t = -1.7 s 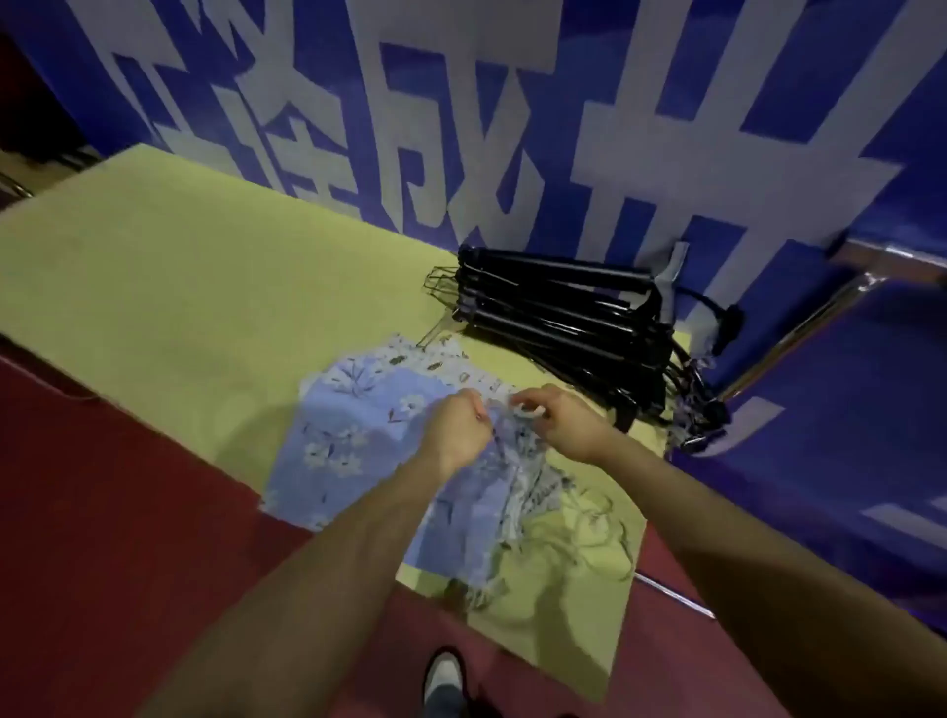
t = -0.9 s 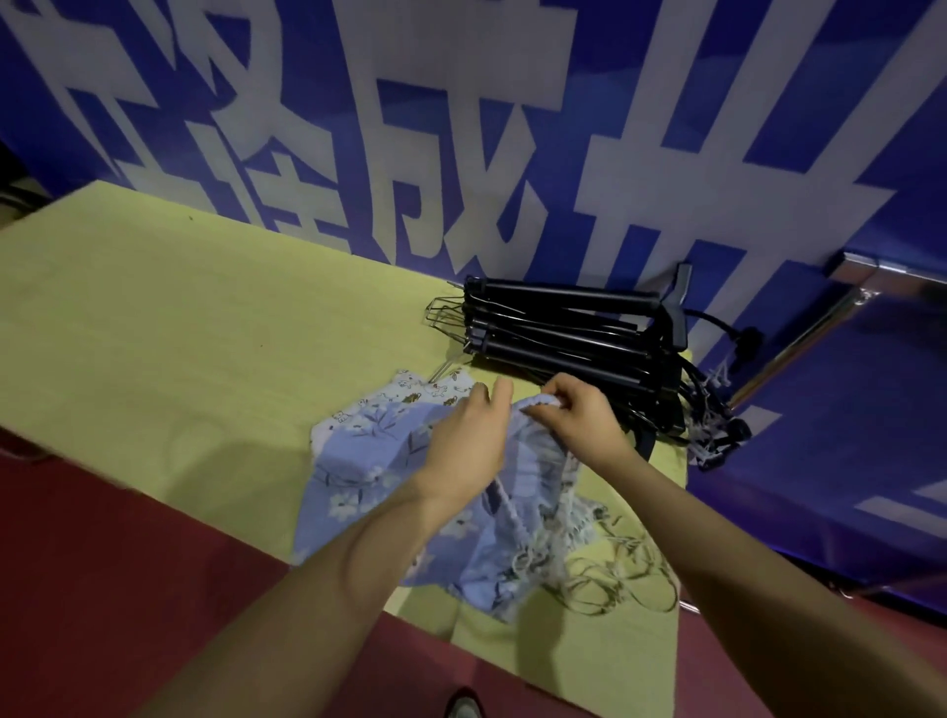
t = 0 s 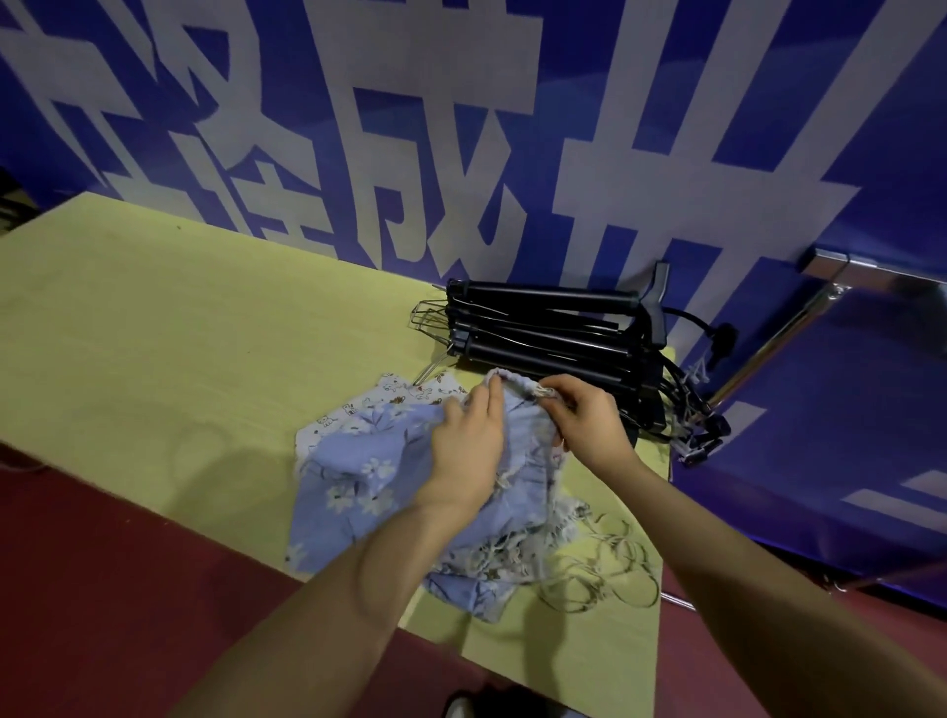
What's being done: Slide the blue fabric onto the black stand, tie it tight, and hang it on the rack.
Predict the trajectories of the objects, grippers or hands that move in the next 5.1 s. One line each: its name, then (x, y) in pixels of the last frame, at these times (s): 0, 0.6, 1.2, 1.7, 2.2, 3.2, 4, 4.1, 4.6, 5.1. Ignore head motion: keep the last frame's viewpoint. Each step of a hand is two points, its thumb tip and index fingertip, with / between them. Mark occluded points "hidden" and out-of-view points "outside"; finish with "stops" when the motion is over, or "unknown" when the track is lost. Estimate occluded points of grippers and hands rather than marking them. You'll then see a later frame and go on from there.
blue floral drawstring bag: (407, 477) (417, 479) (415, 471) (441, 468) (479, 426) (475, 417) (461, 466) (464, 474) (457, 499) (397, 438)
black pump-like stand with T-handle: (555, 296) (555, 296) (555, 296) (555, 296) (555, 293) (577, 276) (650, 371) (639, 396) (636, 419) (599, 383)
left hand: (470, 438)/(485, 365) (483, 439)/(480, 375) (489, 430)/(506, 366) (467, 396)/(483, 318) (490, 343)/(484, 298) (477, 340)/(477, 283) (484, 376)/(484, 296) (486, 378)/(489, 295) (493, 402)/(539, 322) (526, 395)/(519, 364)
right hand: (545, 393)/(537, 388) (594, 440)/(591, 442) (588, 431)/(594, 434) (499, 405)/(503, 402) (573, 319)/(571, 291) (593, 293)/(587, 259) (633, 391)/(632, 348) (640, 415)/(624, 371) (613, 417)/(594, 392) (572, 397)/(564, 363)

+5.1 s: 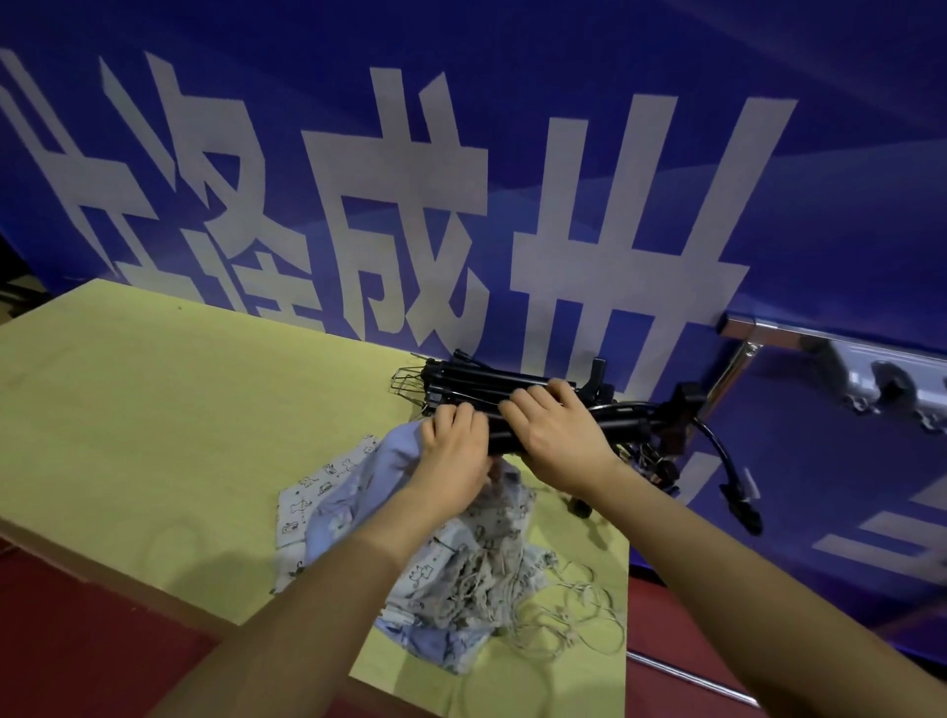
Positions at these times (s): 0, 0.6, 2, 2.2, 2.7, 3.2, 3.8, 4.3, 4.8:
blue floral drawstring bag: (370, 489) (407, 536) (396, 495) (401, 499) (418, 482) (429, 473) (443, 473) (449, 482) (455, 465)
black pump-like stand with T-handle: (547, 432) (470, 360) (440, 393) (434, 398) (422, 396) (434, 386) (432, 381) (453, 400) (475, 422)
left hand: (486, 445)/(479, 418) (458, 406)/(438, 395) (385, 381)/(384, 288) (379, 395)/(412, 307) (380, 389)/(413, 318) (393, 372)/(427, 307) (409, 336)/(418, 320) (469, 314)/(458, 334) (508, 331)/(480, 311)
right hand: (525, 445)/(516, 415) (476, 435)/(472, 420) (437, 407)/(454, 400) (422, 420)/(448, 417) (501, 390)/(503, 373) (506, 382)/(507, 385) (530, 362)/(534, 376) (542, 373)/(541, 372) (520, 262)/(519, 294)

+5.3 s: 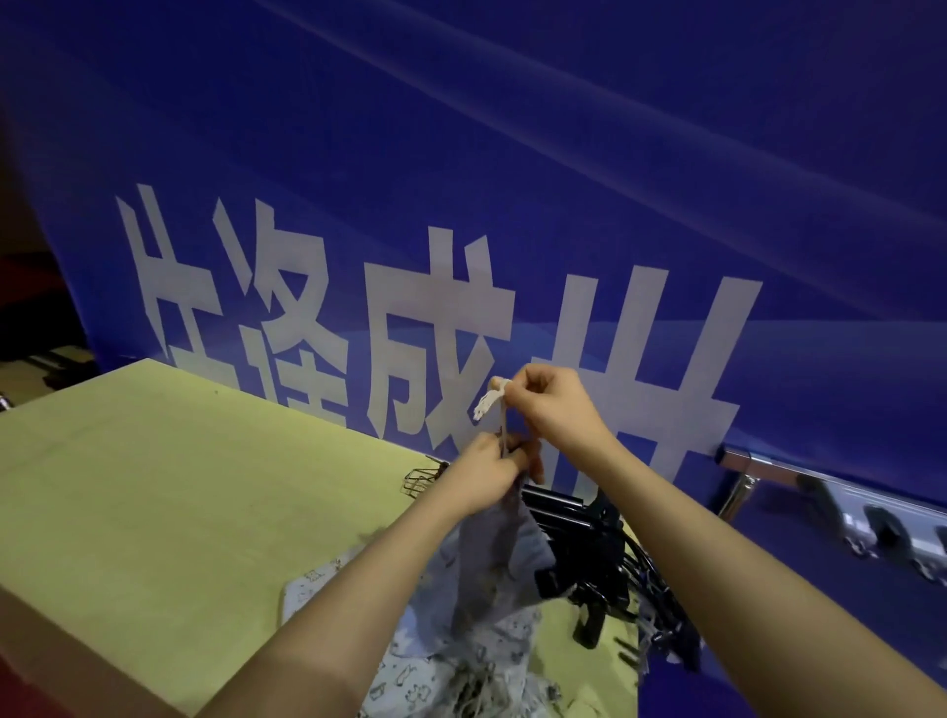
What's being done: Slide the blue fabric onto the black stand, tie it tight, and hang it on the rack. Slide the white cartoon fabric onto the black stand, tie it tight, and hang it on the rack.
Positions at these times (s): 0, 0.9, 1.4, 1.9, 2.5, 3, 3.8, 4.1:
blue floral drawstring bag: (481, 570) (469, 581) (642, 646) outside outside (771, 668) (761, 690) (761, 690)
black pump-like stand with T-handle: (496, 551) (493, 545) (654, 590) outside (832, 710) (765, 654) (775, 652) (775, 652)
left hand: (531, 445)/(540, 478) (550, 447)/(532, 446) (793, 487)/(746, 492) outside (910, 604)/(926, 626) (831, 550)/(850, 562) (781, 582)/(785, 588) (690, 577)/(688, 580)
right hand: (496, 378)/(503, 400) (601, 310)/(602, 344) (946, 309)/(930, 373) outside (939, 594)/outside (876, 555)/(871, 560) (838, 582)/(832, 590) (732, 575)/(730, 584)

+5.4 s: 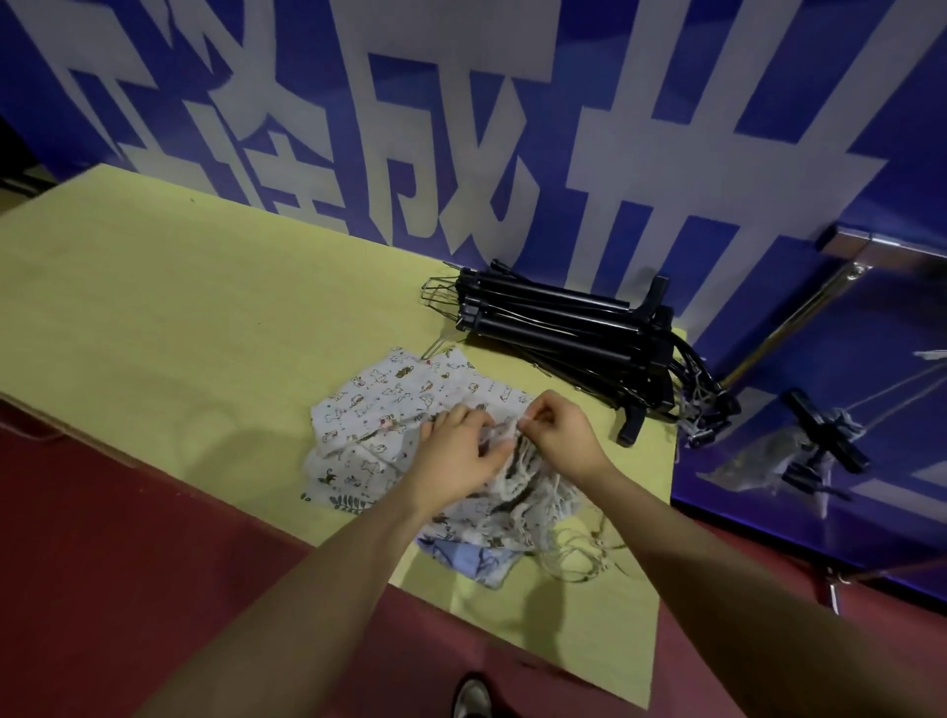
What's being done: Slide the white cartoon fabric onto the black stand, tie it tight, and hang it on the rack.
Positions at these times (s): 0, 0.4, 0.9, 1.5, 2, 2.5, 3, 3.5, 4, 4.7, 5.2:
white cartoon drawstring bag: (407, 437) (425, 429) (441, 434) (441, 426) (444, 430) (426, 439) (422, 432) (424, 433) (423, 440) (416, 445) (414, 445)
left hand: (509, 432)/(493, 414) (508, 388)/(519, 339) (509, 347)/(509, 341) (515, 352)/(501, 348) (523, 349)/(518, 342) (460, 393)/(485, 369) (525, 438)/(507, 417) (493, 408)/(512, 415) (514, 395)/(532, 377) (522, 388)/(537, 380) (525, 380)/(539, 372)
right hand: (517, 421)/(525, 421) (541, 394)/(532, 380) (509, 370)/(532, 389) (550, 340)/(548, 349) (533, 392)/(533, 360) (537, 474)/(537, 445) (528, 415)/(527, 422) (534, 427)/(544, 401) (578, 392)/(575, 399) (607, 413)/(596, 397) (607, 426)/(607, 418)

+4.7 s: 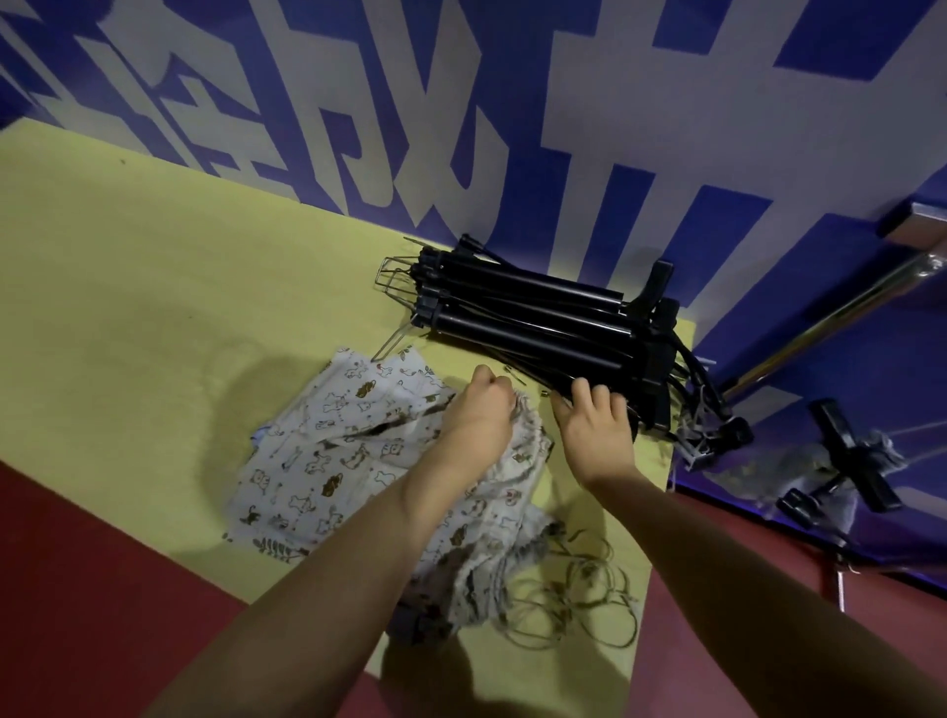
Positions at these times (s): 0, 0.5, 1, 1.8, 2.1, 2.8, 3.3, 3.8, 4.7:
white cartoon drawstring bag: (377, 452) (372, 458) (367, 465) (368, 472) (366, 476) (398, 451) (386, 351) (361, 338) (434, 410)
left hand: (480, 411)/(502, 397) (482, 403)/(503, 388) (480, 439)/(494, 414) (496, 455)/(514, 426) (463, 464)/(510, 418) (422, 381)/(428, 332) (332, 291)/(355, 184) (252, 224)/(288, 56) (459, 338)/(483, 323)
right hand: (587, 433)/(576, 411) (587, 448)/(587, 439) (590, 467)/(579, 446) (607, 499)/(600, 501) (574, 448)/(572, 454) (490, 404)/(464, 357) (444, 280)/(455, 206) (463, 316)/(413, 160) (554, 326)/(565, 291)

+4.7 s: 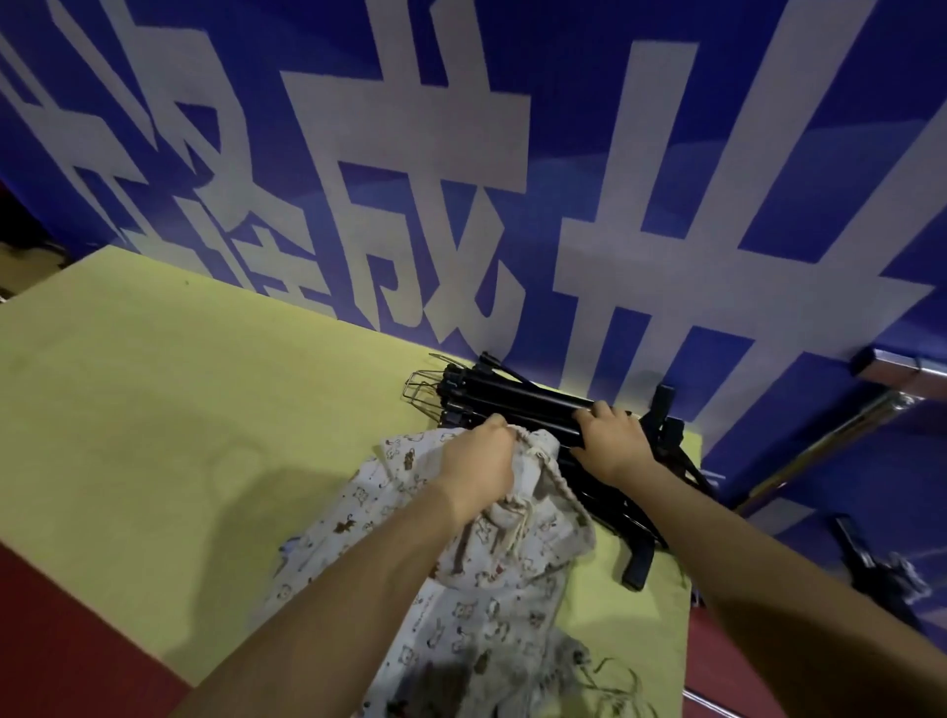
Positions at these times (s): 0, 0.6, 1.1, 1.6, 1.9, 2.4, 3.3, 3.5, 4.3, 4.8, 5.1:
white cartoon drawstring bag: (459, 526) (461, 533) (470, 545) (452, 553) (439, 565) (426, 578) (435, 562) (431, 555) (426, 557) (433, 563) (435, 559)
black pump-like stand with T-handle: (550, 410) (561, 412) (614, 438) (631, 561) (635, 554) (581, 497) (472, 384) (439, 379) (477, 419) (481, 440) (491, 448)
left hand: (483, 457)/(504, 440) (473, 458)/(497, 425) (459, 463)/(483, 402) (447, 477)/(455, 392) (424, 490)/(468, 405) (450, 500)/(480, 417) (468, 442)/(436, 426) (440, 438)/(408, 429) (442, 486)/(410, 404) (395, 489)/(410, 423) (377, 485)/(402, 424)
right hand: (570, 442)/(578, 408) (580, 434)/(589, 406) (587, 445)/(623, 424) (602, 562)/(603, 508) (606, 552)/(594, 499) (598, 526)/(561, 465) (489, 516)/(516, 462) (502, 470)/(512, 489) (458, 403)/(473, 390) (468, 418)/(481, 397) (478, 420)/(491, 401)

